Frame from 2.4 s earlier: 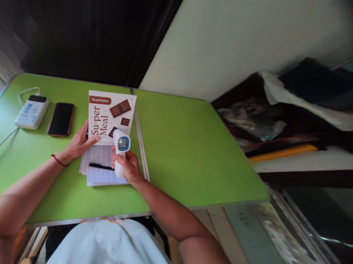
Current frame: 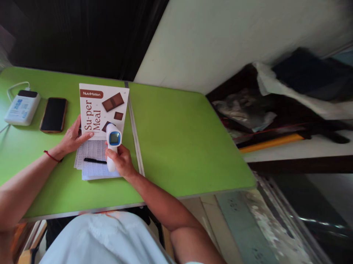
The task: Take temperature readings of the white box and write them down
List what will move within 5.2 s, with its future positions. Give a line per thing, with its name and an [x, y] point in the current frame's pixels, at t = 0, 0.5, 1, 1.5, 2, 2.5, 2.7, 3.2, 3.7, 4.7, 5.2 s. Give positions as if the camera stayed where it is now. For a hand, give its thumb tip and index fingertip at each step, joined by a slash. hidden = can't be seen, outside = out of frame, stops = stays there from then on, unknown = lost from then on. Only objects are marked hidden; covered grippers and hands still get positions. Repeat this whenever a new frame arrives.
white Super Meal box: [103, 111] [103, 112] [103, 111] [103, 112] [104, 114] [103, 106] stops
white and blue infrared thermometer: [113, 144] [113, 145] [113, 145] [134, 144] [135, 141] [132, 143] [132, 143] [134, 145] stops
black pen: [99, 161] [99, 161] [99, 161] [99, 161] [99, 161] [99, 161] [99, 161] [108, 163] [128, 165] [124, 164] [123, 163]
left hand: [94, 135]/[91, 116] [94, 135]/[91, 118] [94, 135]/[91, 119] [95, 135]/[91, 120] [96, 136]/[92, 122] [96, 129]/[85, 111] [95, 127]/[91, 116] [101, 143]/[91, 143] [105, 176]/[114, 171] [105, 175]/[115, 168] [106, 175]/[114, 167]
right hand: [105, 150]/[107, 151] [106, 149]/[107, 151] [107, 151]/[109, 150] [128, 147]/[129, 147] [132, 150]/[136, 141] [128, 150]/[133, 141] [129, 149]/[135, 140] [118, 163]/[118, 164] [124, 161]/[124, 160] [120, 162]/[122, 166] [121, 161]/[123, 166]

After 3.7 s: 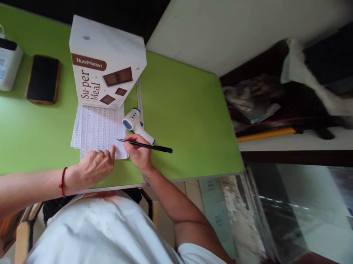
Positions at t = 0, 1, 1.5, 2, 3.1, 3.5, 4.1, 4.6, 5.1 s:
black pen: [146, 146] [138, 147] [139, 147] [143, 147] [141, 148] [144, 148] [145, 148] [143, 148] [150, 151]
right hand: [125, 142]/[125, 141] [120, 143]/[122, 148] [122, 142]/[123, 147] [124, 142]/[124, 146] [122, 142]/[124, 147] [125, 142]/[126, 146] [125, 141]/[127, 146] [124, 142]/[125, 146] [132, 140]/[132, 140]

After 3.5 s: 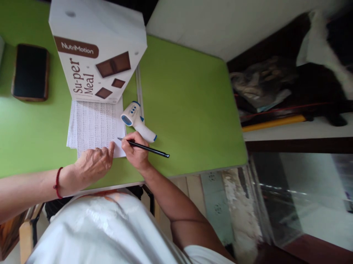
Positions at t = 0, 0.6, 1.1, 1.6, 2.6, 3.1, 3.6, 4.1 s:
white Super Meal box: [97, 53] [97, 53] [97, 53] [97, 53] [94, 57] [94, 56] [109, 71] [110, 70]
white and blue infrared thermometer: [136, 120] [136, 120] [136, 120] [136, 120] [131, 117] [138, 116] [119, 121] [119, 121]
black pen: [144, 147] [145, 147] [142, 147] [151, 150] [98, 136] stops
left hand: [102, 155]/[112, 146] [103, 155]/[112, 146] [103, 155]/[112, 145] [102, 154]/[111, 146] [86, 101]/[74, 67] [87, 94]/[84, 87] [93, 104]/[89, 92] [94, 105]/[90, 92]
right hand: [123, 139]/[125, 144] [123, 139]/[125, 144] [122, 139]/[124, 144] [130, 137]/[130, 137] [125, 132]/[128, 121] [133, 127]/[126, 120] [114, 129]/[111, 128] [112, 129]/[112, 131]

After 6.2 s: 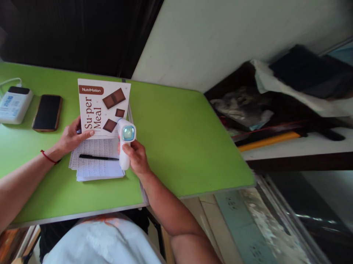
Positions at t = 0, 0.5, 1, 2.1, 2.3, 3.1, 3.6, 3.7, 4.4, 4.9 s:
white Super Meal box: [103, 109] [96, 102] [95, 97] [92, 102] stops
white and blue infrared thermometer: [126, 142] [130, 136] [128, 136] [130, 140] stops
black pen: [99, 158] [99, 158] [99, 158] [143, 155] [139, 166] [134, 167] stops
left hand: [96, 133]/[93, 123] [89, 126]/[83, 112] [88, 124]/[77, 103] [109, 176]/[109, 169] [104, 174]/[109, 171] stops
right hand: [122, 145]/[119, 145] [125, 144]/[128, 140] [125, 144]/[129, 134] [122, 153]/[123, 152] [119, 162]/[122, 161] [117, 163]/[120, 167] stops

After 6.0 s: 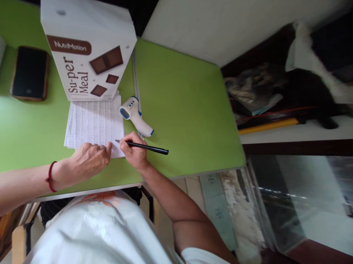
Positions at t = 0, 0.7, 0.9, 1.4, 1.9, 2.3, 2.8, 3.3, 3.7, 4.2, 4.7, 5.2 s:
white Super Meal box: [89, 50] [89, 50] [89, 50] [89, 50] [89, 50] [89, 50] [89, 50] [83, 47] [81, 55] [90, 70] [90, 69] [90, 73]
white and blue infrared thermometer: [135, 115] [135, 115] [135, 115] [135, 115] [135, 115] [135, 115] [135, 115] [135, 115] [135, 115] [129, 107] [136, 113] [111, 126]
black pen: [142, 146] [157, 142] [154, 122] [114, 92] [113, 92] [117, 101] [95, 143] [91, 155] [94, 153] stops
left hand: [101, 151]/[105, 152] [102, 151]/[106, 150] [103, 151]/[102, 151] [101, 155]/[105, 148] [100, 155]/[105, 148] [99, 152]/[104, 145] [92, 173]/[93, 166] [79, 90]/[69, 70] [73, 96]/[69, 86] [78, 106]/[75, 93] [79, 107]/[79, 93] [80, 110]/[80, 93]
right hand: [121, 140]/[123, 145] [134, 135]/[133, 140] [138, 119]/[130, 120] [113, 101]/[110, 95] [113, 94]/[110, 90] [124, 102]/[118, 94] [105, 141]/[101, 142] [98, 155]/[96, 154] [98, 155]/[96, 154] [121, 125]/[120, 121] [127, 125]/[120, 113] [104, 135]/[103, 133]

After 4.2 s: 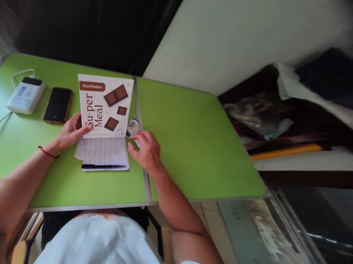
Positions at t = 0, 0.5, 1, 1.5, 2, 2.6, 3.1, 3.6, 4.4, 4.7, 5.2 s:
white Super Meal box: [105, 106] [104, 105] [104, 107] [105, 107] [105, 106] [106, 106] [106, 107] [106, 105] [105, 93] stops
white and blue infrared thermometer: [133, 130] [138, 135] [117, 144] [117, 145] [117, 145] [118, 146] [119, 146] [144, 138] [135, 134] [136, 137] [136, 137]
black pen: [103, 167] [103, 167] [103, 167] [103, 167] [103, 167] [103, 167] [103, 167] [103, 167] [103, 167] [105, 166] [152, 160]
left hand: [93, 128]/[91, 117] [93, 128]/[95, 118] [94, 131]/[95, 118] [98, 136]/[93, 115] [98, 136]/[95, 117] [99, 136]/[94, 117] [99, 136]/[94, 117] [97, 131]/[92, 116] [98, 120]/[89, 109] [90, 122]/[82, 124] [103, 167]/[112, 163]
right hand: [127, 144]/[127, 141] [131, 144]/[126, 134] [111, 152]/[111, 150] [111, 152]/[109, 148] [112, 152]/[112, 151] [113, 150]/[112, 150] [115, 150]/[113, 150] [139, 143]/[138, 140] [131, 142]/[137, 134] [116, 169]/[117, 171] [133, 155]/[133, 155]

